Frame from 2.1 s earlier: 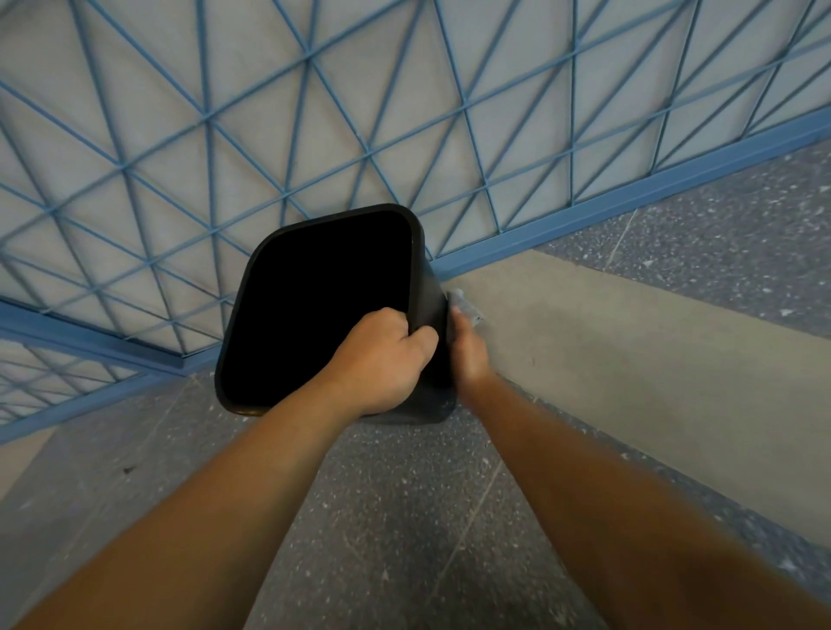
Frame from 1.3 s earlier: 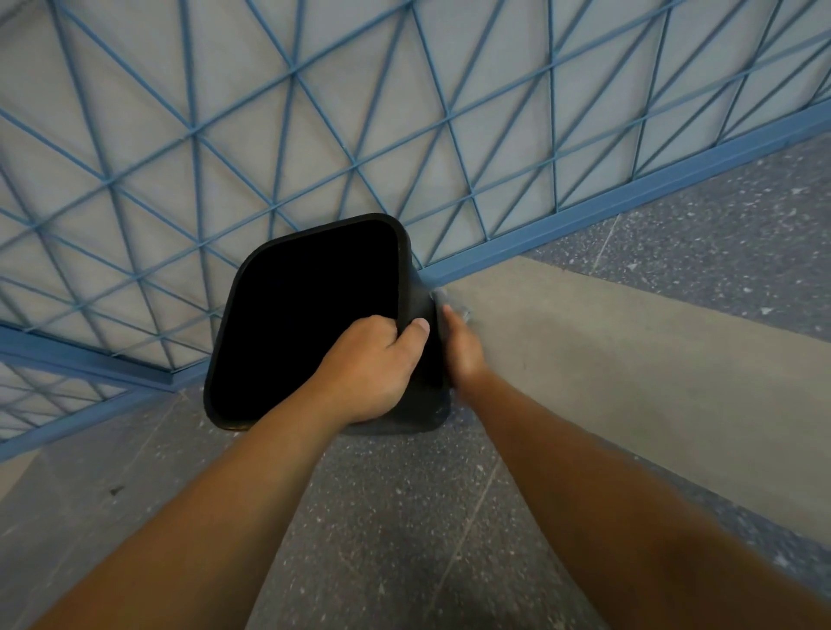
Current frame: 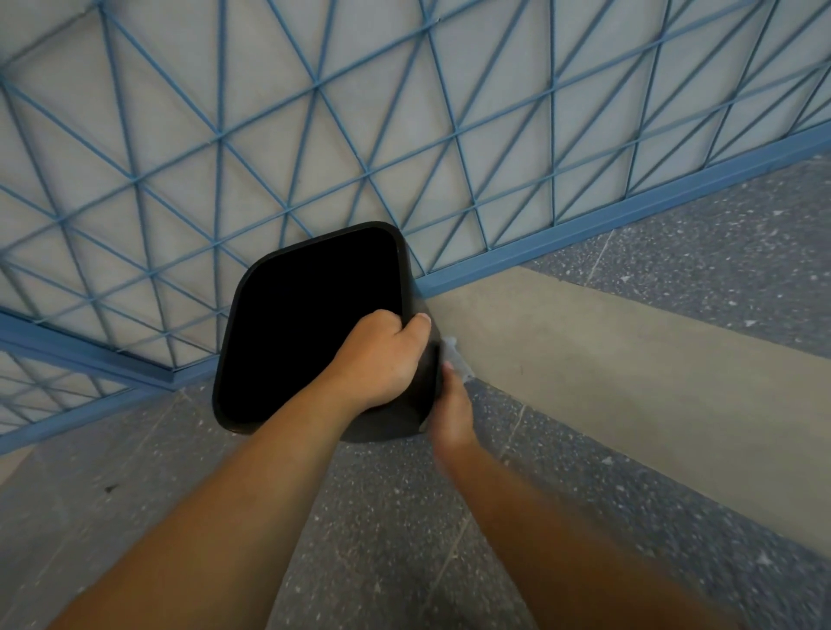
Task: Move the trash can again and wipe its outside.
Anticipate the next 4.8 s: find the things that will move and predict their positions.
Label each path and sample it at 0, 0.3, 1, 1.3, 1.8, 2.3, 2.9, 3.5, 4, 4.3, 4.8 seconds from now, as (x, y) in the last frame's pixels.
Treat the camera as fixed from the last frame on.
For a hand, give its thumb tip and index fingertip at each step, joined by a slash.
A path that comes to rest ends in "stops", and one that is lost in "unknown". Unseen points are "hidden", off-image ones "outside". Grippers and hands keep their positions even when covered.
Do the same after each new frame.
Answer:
black plastic trash can: (331, 327) (331, 329) (333, 324) (334, 321) (330, 318) (328, 318) (328, 323) (331, 330) (323, 343) stops
gray rag: (454, 361) (454, 359) (456, 365) (455, 354) (445, 330) (438, 318) (435, 314) (449, 352) (457, 361) (444, 374) (447, 374)
left hand: (426, 310)/(403, 358) (427, 309)/(405, 356) (430, 311)/(402, 358) (429, 313)/(405, 366) (428, 314)/(413, 361) (429, 313)/(435, 347) (429, 312)/(437, 353) (425, 313)/(400, 364) (434, 361)/(368, 400) (426, 359)/(380, 399) (426, 357)/(380, 405)
right hand: (436, 364)/(434, 367) (443, 360)/(428, 360) (446, 368)/(425, 364) (441, 356)/(420, 356) (426, 347)/(418, 344) (420, 337)/(416, 315) (420, 345)/(413, 313) (437, 360)/(428, 357) (438, 383)/(435, 368) (432, 378)/(417, 364) (442, 373)/(416, 373)

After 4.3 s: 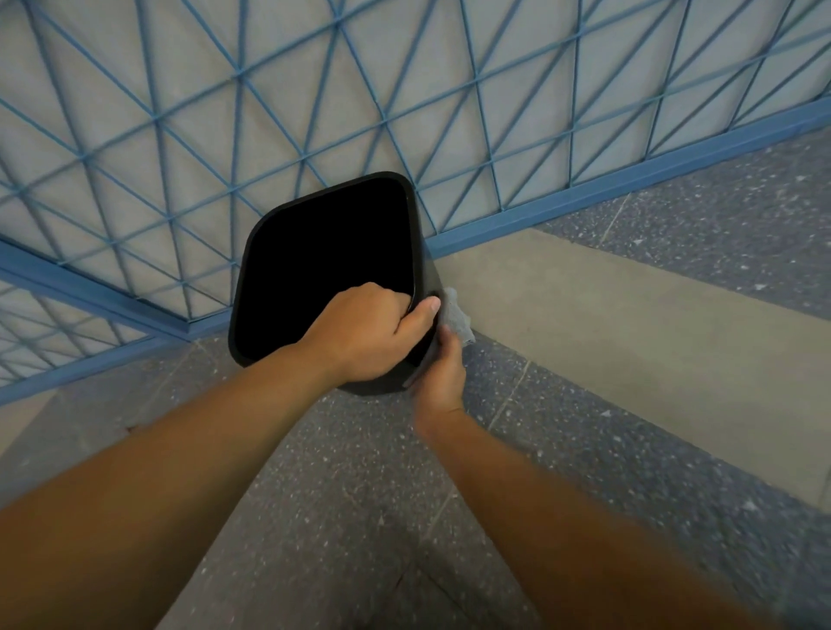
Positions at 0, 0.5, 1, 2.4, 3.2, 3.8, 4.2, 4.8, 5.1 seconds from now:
black plastic trash can: (340, 279) (341, 277) (342, 279) (330, 291) (335, 286) (325, 289) (334, 282) (342, 291) (348, 292)
gray rag: (453, 323) (455, 327) (461, 316) (472, 352) (404, 329) (512, 313) (524, 303) (523, 296) (524, 295)
left hand: (438, 298)/(392, 337) (438, 297)/(392, 340) (408, 259)/(379, 321) (367, 271)/(373, 322) (374, 260)/(384, 304) (390, 258)/(368, 319) (426, 255)/(399, 318) (414, 207)/(392, 245) (416, 311)/(387, 324)
right hand: (441, 326)/(426, 314) (451, 324)/(425, 326) (465, 298)/(433, 317) (479, 357)/(455, 343) (395, 385)/(380, 332) (529, 291)/(515, 297) (536, 282)/(526, 288) (550, 274)/(519, 289) (548, 274)/(529, 282)

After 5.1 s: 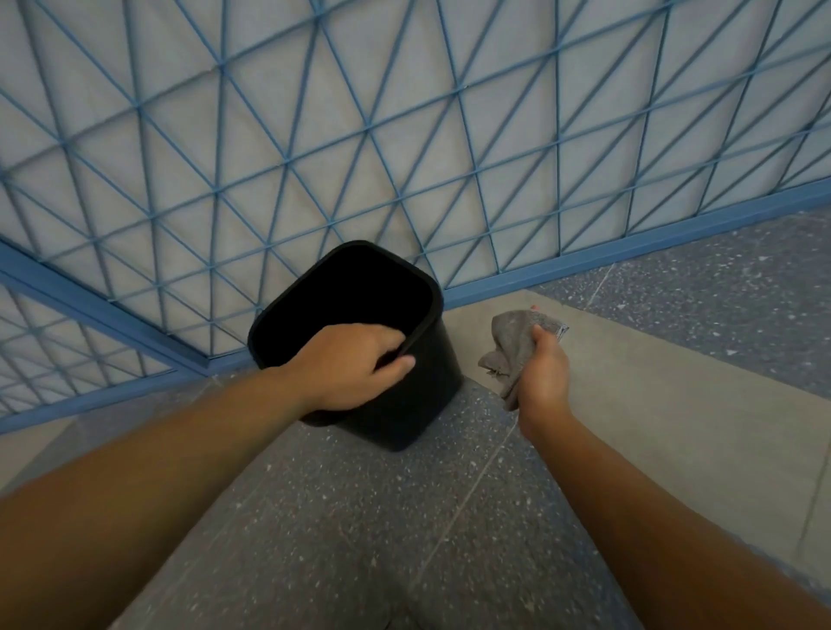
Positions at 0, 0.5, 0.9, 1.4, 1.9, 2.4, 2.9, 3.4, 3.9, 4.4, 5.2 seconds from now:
gray rag: (514, 348) (513, 357) (454, 354) (450, 342) (457, 359) (462, 353) (459, 390) (462, 369) (461, 363) (451, 379) (461, 353)
left hand: (416, 356)/(391, 367) (442, 303)/(422, 324) (429, 315)/(428, 343) (453, 319)/(462, 349) (456, 322)/(469, 351) (458, 318)/(470, 352) (461, 313)/(454, 358) (460, 317)/(462, 352) stops
right hand: (534, 331)/(519, 337) (530, 340)/(513, 345) (454, 356)/(433, 355) (457, 333)/(456, 310) (442, 359)/(451, 323) (457, 361)/(458, 323) (465, 390)/(471, 361) (446, 386)/(453, 345) (464, 368)/(467, 338) (458, 374)/(460, 342) (465, 338)/(455, 335)

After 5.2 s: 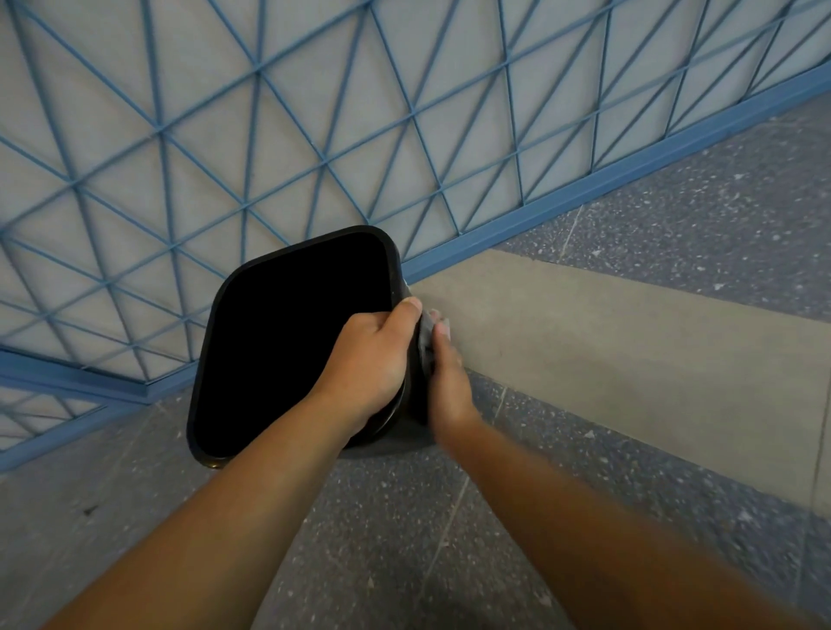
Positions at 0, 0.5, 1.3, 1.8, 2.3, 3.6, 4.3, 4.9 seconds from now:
gray rag: (430, 338) (442, 343) (443, 343) (445, 348) (447, 344) (436, 337) (440, 390) (430, 310)
left hand: (413, 297)/(433, 344) (418, 297)/(424, 357) (419, 302)/(432, 359) (418, 303)/(416, 365) (421, 305)/(434, 358) (419, 309)/(438, 346) (418, 303)/(423, 351) (414, 299)/(431, 337)
right hand: (431, 322)/(420, 316) (429, 337)/(428, 320) (431, 341)/(430, 316) (430, 345)/(438, 330) (433, 341)/(430, 333) (422, 338)/(420, 304) (430, 401)/(435, 354) (423, 311)/(407, 296)

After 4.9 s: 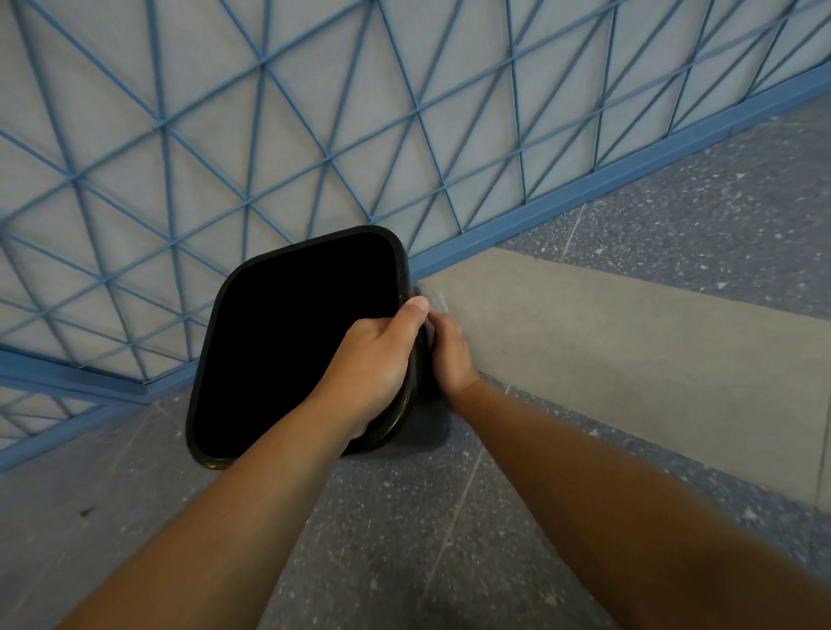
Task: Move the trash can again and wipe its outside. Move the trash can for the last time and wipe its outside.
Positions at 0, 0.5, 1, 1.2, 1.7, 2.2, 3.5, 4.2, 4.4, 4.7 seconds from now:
black plastic trash can: (309, 344) (304, 348) (319, 344) (331, 343) (352, 332) (362, 330) (363, 349) (327, 367) (321, 363) (326, 360)
gray rag: (434, 308) (434, 372) (458, 372) (499, 328) (538, 333) (521, 347) (478, 395) (408, 269) (390, 307) (438, 312)
left hand: (420, 296)/(437, 334) (417, 300)/(429, 344) (434, 311)/(417, 365) (442, 326)/(397, 370) (338, 432)/(358, 412) (393, 417)/(392, 395) (411, 327)/(366, 363) (369, 284)/(336, 319) (367, 281)/(343, 314) (383, 279)/(351, 310)
right hand: (427, 309)/(410, 294) (418, 392)/(427, 340) (452, 365)/(443, 357) (506, 318)/(495, 308) (549, 320)/(527, 319) (529, 339)/(513, 325) (516, 351)/(492, 364) (408, 289)/(411, 255) (386, 346)/(375, 299) (440, 314)/(447, 272)

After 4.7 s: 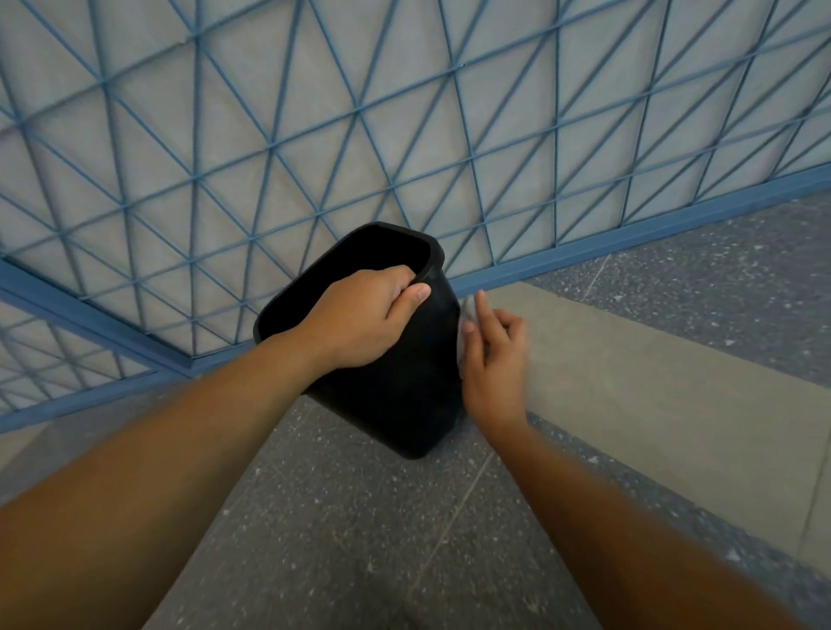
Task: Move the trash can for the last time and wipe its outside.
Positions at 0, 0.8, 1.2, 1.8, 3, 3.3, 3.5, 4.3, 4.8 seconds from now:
black plastic trash can: (371, 344) (382, 341) (370, 347) (378, 344) (367, 337) (373, 341) (383, 329) (383, 335) (368, 314)
gray rag: (466, 325) (454, 354) (498, 356) (487, 387) (431, 358) (487, 396) (477, 425) (476, 348) (521, 369)
left hand: (428, 286)/(397, 308) (435, 269)/(411, 293) (422, 268)/(400, 300) (429, 278)/(408, 306) (414, 244)/(408, 268) (420, 249)/(409, 283) (411, 253)/(388, 285) (413, 363)/(391, 358) (415, 347)/(396, 341)
right hand: (468, 326)/(478, 292) (438, 368)/(459, 338) (499, 351)/(499, 344) (496, 356)/(490, 373) (423, 364)/(439, 328) (485, 398)/(491, 390) (497, 401)/(490, 402) (500, 321)/(479, 319) (542, 344)/(524, 356)

